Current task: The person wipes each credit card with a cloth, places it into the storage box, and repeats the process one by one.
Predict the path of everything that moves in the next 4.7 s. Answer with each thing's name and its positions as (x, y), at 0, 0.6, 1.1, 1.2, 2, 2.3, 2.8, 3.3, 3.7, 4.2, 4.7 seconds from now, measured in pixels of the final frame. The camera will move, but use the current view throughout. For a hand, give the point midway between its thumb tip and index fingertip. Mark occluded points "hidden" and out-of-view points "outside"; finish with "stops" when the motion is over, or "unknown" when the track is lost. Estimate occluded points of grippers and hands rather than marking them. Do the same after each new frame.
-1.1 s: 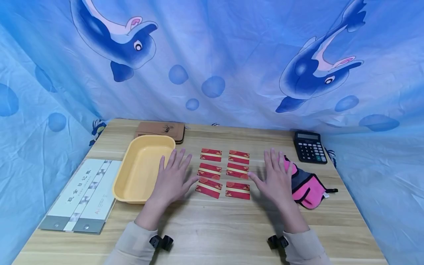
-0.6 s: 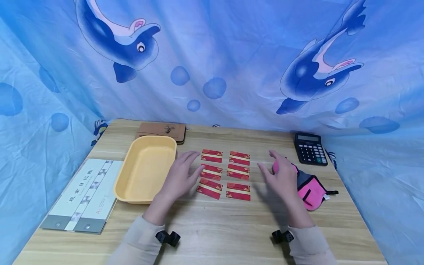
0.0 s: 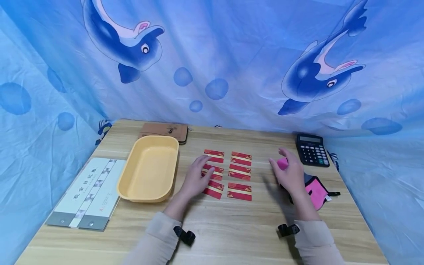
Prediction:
red credit card: (214, 156) (214, 156) (214, 157) (215, 156) (213, 156) (213, 155) (213, 154) (225, 153) stops
pink and black cloth: (308, 187) (308, 187) (302, 184) (302, 185) (299, 186) (299, 186) (298, 186) (296, 186) (293, 186) (277, 177) (265, 174)
left hand: (208, 163) (206, 159) (206, 157) (207, 156) (207, 154) (206, 155) (202, 150) (212, 151) (211, 155) stops
right hand: (273, 153) (283, 156) (280, 167) (280, 168) (275, 172) (276, 173) (275, 170) (278, 174) (279, 170) (267, 159) (255, 154)

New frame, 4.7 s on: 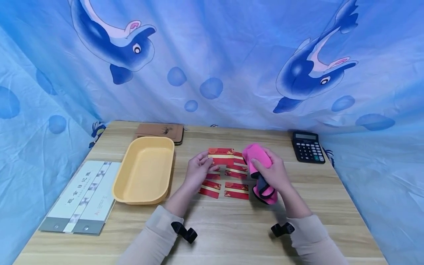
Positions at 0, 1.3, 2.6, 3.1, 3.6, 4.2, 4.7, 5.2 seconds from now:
red credit card: (221, 156) (226, 157) hidden (227, 154) (226, 155) (224, 155) (218, 145) (216, 149)
pink and black cloth: (261, 172) (241, 170) (232, 167) (245, 164) (235, 168) (251, 165) (259, 169) (255, 170)
left hand: (207, 155) (221, 158) (219, 155) (217, 155) (223, 157) (209, 154) (205, 149) (203, 151)
right hand: (251, 153) (233, 155) (223, 153) (234, 151) (224, 154) (242, 150) (250, 150) (245, 153)

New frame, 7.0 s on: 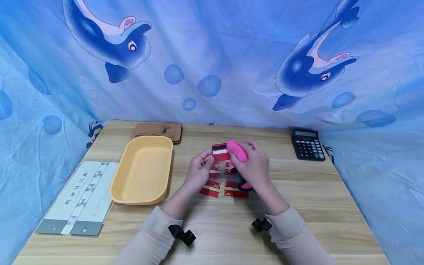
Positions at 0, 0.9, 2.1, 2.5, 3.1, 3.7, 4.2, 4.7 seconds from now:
red credit card: (222, 152) hidden (194, 141) (172, 137) (155, 147) (156, 156) stops
pink and black cloth: (239, 162) (227, 167) (252, 169) (253, 169) (252, 169) (253, 169) (258, 171) (262, 170)
left hand: (212, 154) (217, 160) (180, 143) (157, 137) (139, 147) (137, 149) (153, 136) (186, 141)
right hand: (230, 148) (215, 155) (242, 153) (244, 154) (243, 155) (244, 155) (248, 154) (253, 153)

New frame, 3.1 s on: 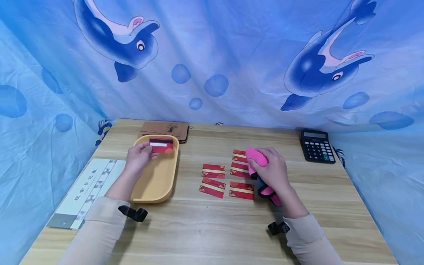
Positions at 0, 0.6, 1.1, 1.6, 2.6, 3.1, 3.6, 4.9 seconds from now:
red credit card: (162, 146) (162, 155) stops
pink and black cloth: (259, 171) (260, 171) (265, 172) (269, 172) (270, 174) (273, 175) (275, 176) (280, 177)
left hand: (146, 145) (144, 148) (159, 135) (192, 141) (223, 156) (230, 153) (233, 153) (230, 151)
right hand: (249, 155) (250, 156) (255, 155) (260, 154) (262, 156) (264, 157) (267, 157) (272, 157)

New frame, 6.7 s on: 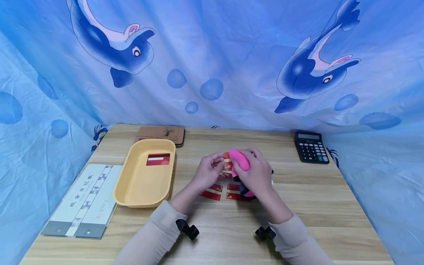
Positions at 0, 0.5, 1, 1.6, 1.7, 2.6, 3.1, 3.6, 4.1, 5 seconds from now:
red credit card: (229, 159) (230, 160) (226, 158) (222, 156) (221, 155) (220, 153) (221, 151) (227, 154) (229, 157) (228, 158)
pink and black cloth: (241, 170) (247, 169) (234, 173) (257, 170) (261, 171) (265, 173) (262, 171) (251, 167) (240, 168) (240, 167)
left hand: (223, 159) (221, 159) (222, 162) (208, 155) (206, 154) (207, 153) (206, 153) (213, 156) (223, 160) (223, 161)
right hand: (233, 157) (237, 156) (226, 161) (248, 154) (251, 154) (257, 155) (254, 154) (242, 153) (231, 155) (231, 155)

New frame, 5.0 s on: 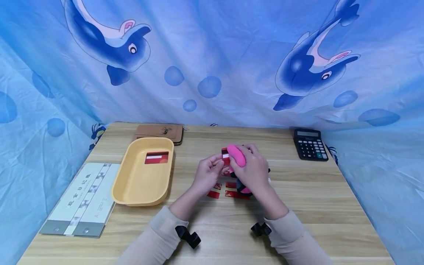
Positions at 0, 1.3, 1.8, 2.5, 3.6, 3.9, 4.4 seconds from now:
red credit card: (227, 156) (212, 147) (193, 142) (160, 137) (156, 154) (157, 157) (164, 158)
pink and black cloth: (239, 166) (259, 168) (264, 168) (266, 168) stops
left hand: (222, 159) (198, 150) (177, 143) (142, 139) (139, 154) (138, 152) (164, 144)
right hand: (229, 153) (250, 150) (256, 150) (259, 150) stops

